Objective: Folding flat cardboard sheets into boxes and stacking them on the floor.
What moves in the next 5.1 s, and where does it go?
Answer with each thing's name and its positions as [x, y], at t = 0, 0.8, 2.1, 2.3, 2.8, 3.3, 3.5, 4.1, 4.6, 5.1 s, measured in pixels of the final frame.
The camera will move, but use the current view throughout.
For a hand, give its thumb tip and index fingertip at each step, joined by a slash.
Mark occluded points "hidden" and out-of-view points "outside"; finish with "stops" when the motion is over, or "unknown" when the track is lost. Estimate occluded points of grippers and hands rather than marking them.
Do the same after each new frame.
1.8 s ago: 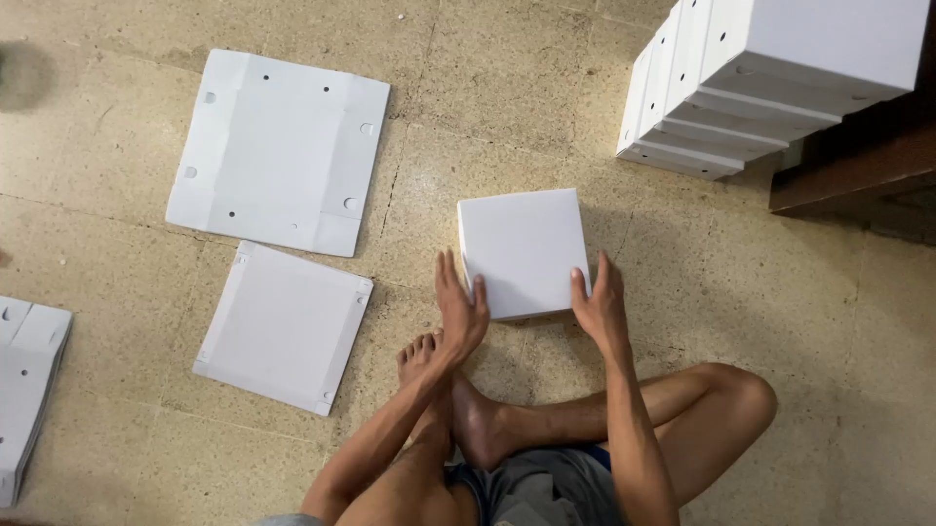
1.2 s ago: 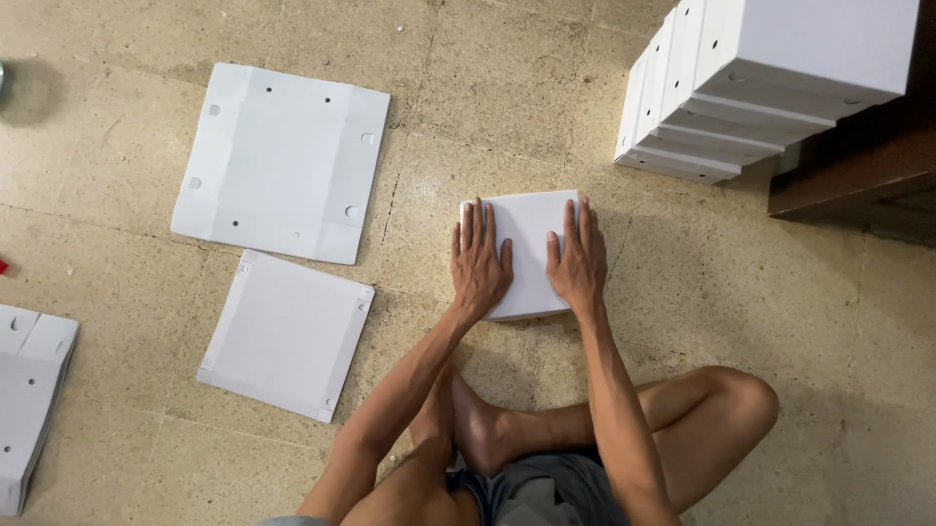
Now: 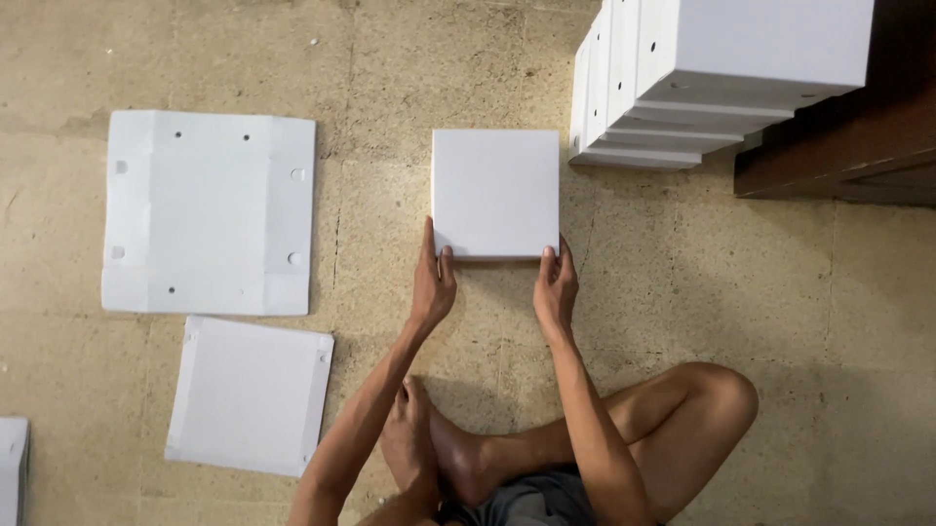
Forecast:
closed white cardboard box: [496, 194] [514, 101] [502, 93] stops
foldable cardboard box blank, white with grey inside: [209, 212] [209, 212] [209, 212] [209, 212] [184, 215] [170, 209] [150, 215] [31, 173] outside [166, 331]
left hand: [447, 247]/[429, 218] [465, 152]/[448, 124] [312, 242]/[249, 216] [309, 242]/[249, 216] [303, 239]/[248, 216] [306, 242]/[244, 219] [308, 244]/[238, 218] [53, 277]/[23, 232] outside outside/[14, 317]
right hand: [548, 247]/[559, 236] [563, 164]/[554, 178] [282, 172]/[297, 121] [284, 163]/[292, 118] [279, 152]/[287, 118] [250, 138]/[264, 133] [205, 146]/[225, 147] [265, 147]/[268, 148] [396, 279]/[395, 268] [449, 359]/[462, 286]

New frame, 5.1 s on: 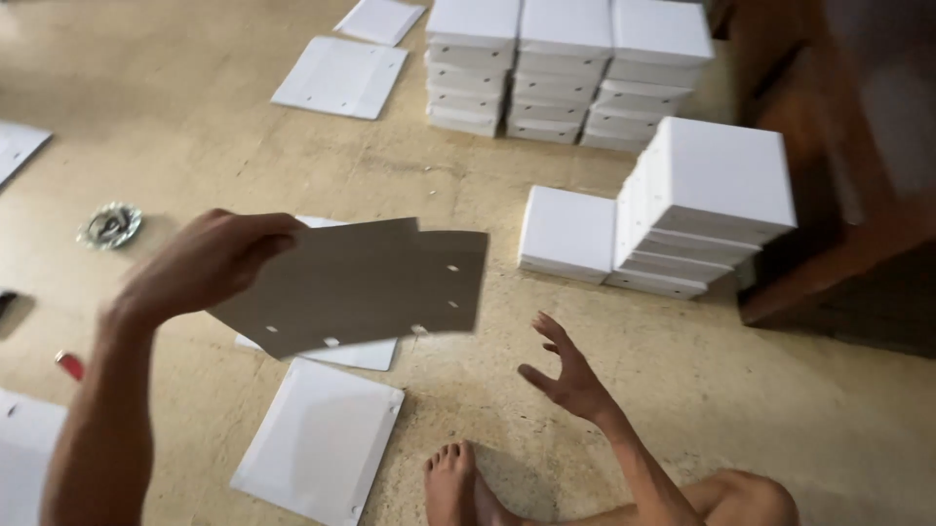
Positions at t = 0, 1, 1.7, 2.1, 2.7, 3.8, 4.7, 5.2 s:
foldable cardboard box blank, white with grey inside: [355, 285] [548, 354] [544, 351] [538, 344] [528, 345] [515, 334] stops
left hand: [282, 247]/[299, 247] [591, 310]/[601, 314] [609, 356]/[617, 362] [581, 385]/[601, 362] [586, 418]/[574, 407] [565, 387]/[559, 392] stops
right hand: [521, 371]/[535, 320] [608, 421]/[622, 416] [603, 403]/[606, 407] [595, 400]/[592, 408] [582, 388]/[590, 411] [574, 394]/[570, 400] [565, 391]/[567, 402] [562, 393]/[564, 402]

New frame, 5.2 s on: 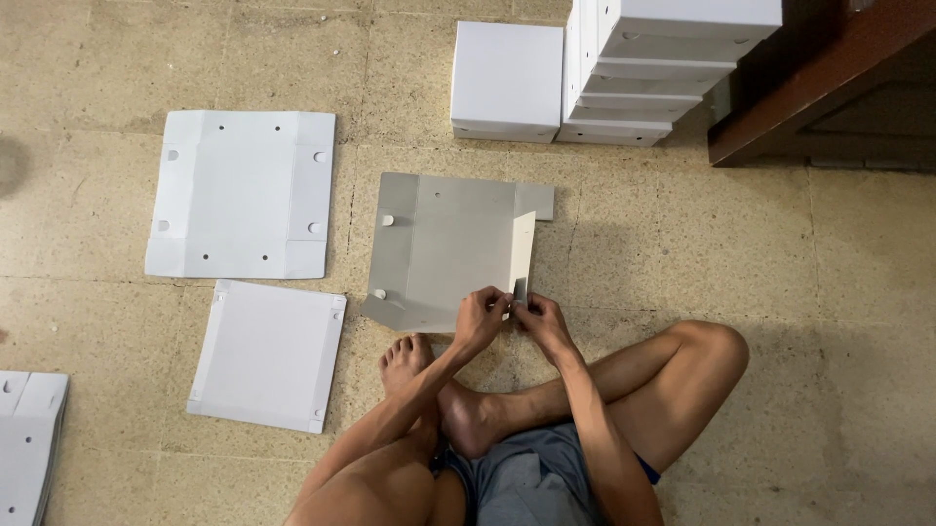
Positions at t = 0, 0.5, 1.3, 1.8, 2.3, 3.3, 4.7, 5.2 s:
left hand: [508, 298]/[507, 307] [502, 303]/[505, 304] [503, 307]/[509, 302] [505, 302]/[504, 311] [506, 306]/[512, 300] [528, 209]/[547, 181] [513, 239]/[514, 230] [511, 240]/[511, 238]
right hand: [508, 306]/[513, 314] [508, 305]/[510, 315] [515, 312]/[522, 324] [515, 314]/[517, 328] [520, 305]/[520, 320] [518, 313]/[525, 328] [523, 243]/[530, 251] [521, 233]/[519, 245]

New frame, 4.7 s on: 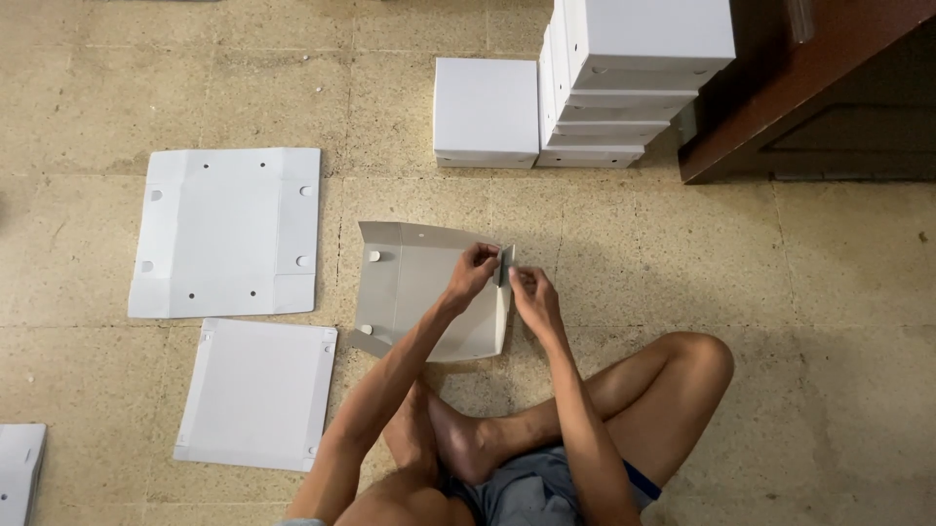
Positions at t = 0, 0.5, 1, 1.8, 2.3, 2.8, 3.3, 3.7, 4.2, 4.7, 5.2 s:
foldable cardboard box blank, white with grey inside: [433, 292] [433, 291] [432, 291] [424, 284] [422, 287] [447, 274] [458, 296] [459, 298] [461, 307] stops
left hand: [499, 263]/[500, 254] [497, 264]/[497, 262] [495, 266]/[497, 265] [501, 269]/[505, 264] [501, 270]/[505, 263] [498, 335]/[505, 333] [419, 243]/[407, 206] [420, 236]/[428, 228] [456, 256]/[448, 262] [462, 291]/[506, 257] [475, 259]/[479, 256]
right hand: [509, 267]/[517, 274] [506, 257]/[505, 269] [500, 258]/[506, 270] [510, 260]/[505, 271] [515, 258]/[508, 276] [534, 261]/[547, 253] [529, 248]/[539, 233] [542, 253]/[534, 250] [525, 248]/[524, 247] [524, 254]/[519, 244] [512, 258]/[507, 259]

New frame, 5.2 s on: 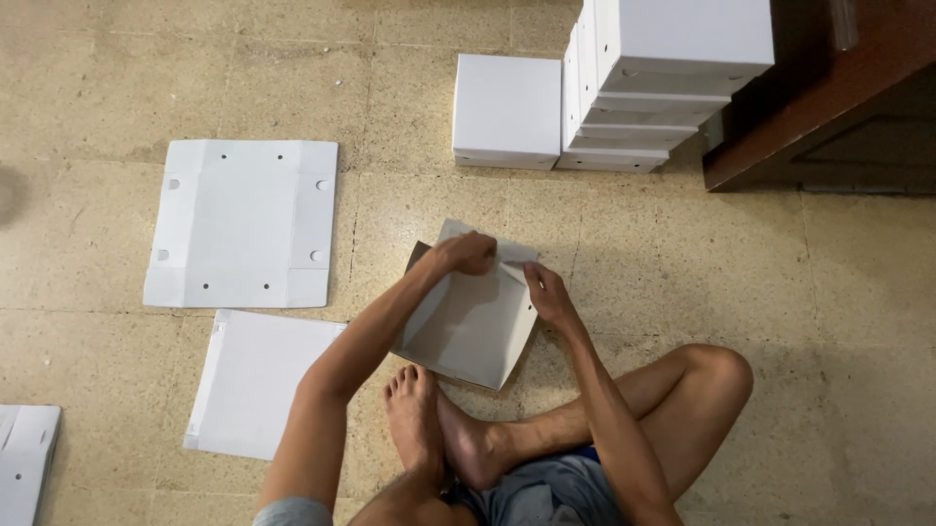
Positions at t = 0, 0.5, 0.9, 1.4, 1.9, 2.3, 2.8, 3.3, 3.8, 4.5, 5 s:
foldable cardboard box blank, white with grey inside: [468, 308] [463, 309] [463, 308] [462, 318] [451, 297] [452, 280] [449, 281] [444, 283] [442, 285] stops
left hand: [487, 260]/[491, 257] [450, 241]/[455, 236] [461, 254]/[442, 256] [468, 250]/[448, 237] [500, 238]/[484, 223] [506, 301]/[501, 288] [502, 332]/[499, 316] [498, 333]/[498, 318] [497, 341]/[492, 324] [485, 332]/[484, 333] [482, 330]/[483, 333]
right hand: [527, 262]/[521, 262] [502, 269]/[511, 281] [501, 265]/[513, 278] [503, 278]/[507, 254] [510, 280]/[506, 289] [515, 293]/[505, 305] [502, 298]/[502, 320] [499, 314]/[500, 307] [501, 319]/[497, 313] [495, 329]/[504, 340] [492, 334]/[501, 342]

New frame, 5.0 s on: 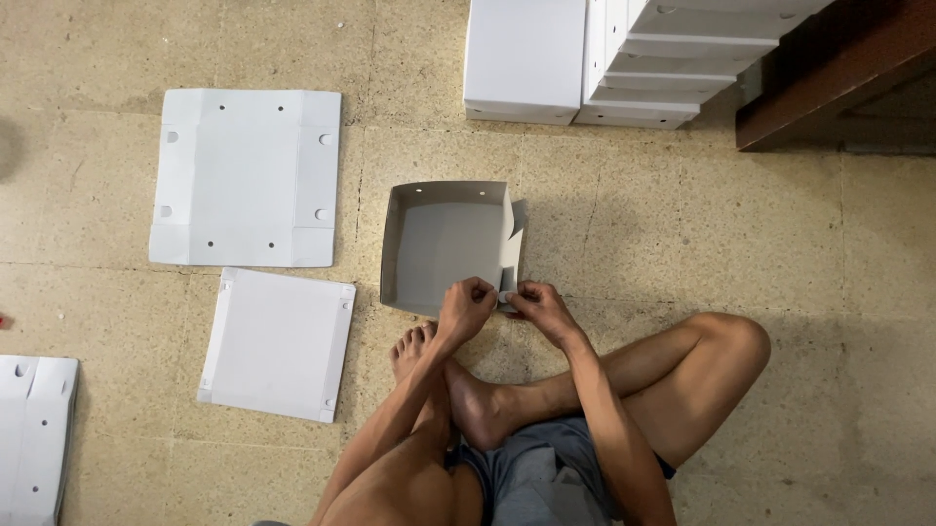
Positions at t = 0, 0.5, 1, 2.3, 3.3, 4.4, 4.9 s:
left hand: [490, 293]/[491, 295] [497, 296]/[497, 295] [492, 293]/[493, 289] [498, 189]/[490, 191] [488, 213]/[490, 219] [497, 232]/[495, 221] [495, 246]/[493, 218]
right hand: [500, 297]/[509, 305] [497, 294]/[504, 306] [500, 296]/[497, 296] [499, 300]/[505, 308] [503, 214]/[504, 226] [503, 218]/[498, 219] [498, 222]/[497, 218]

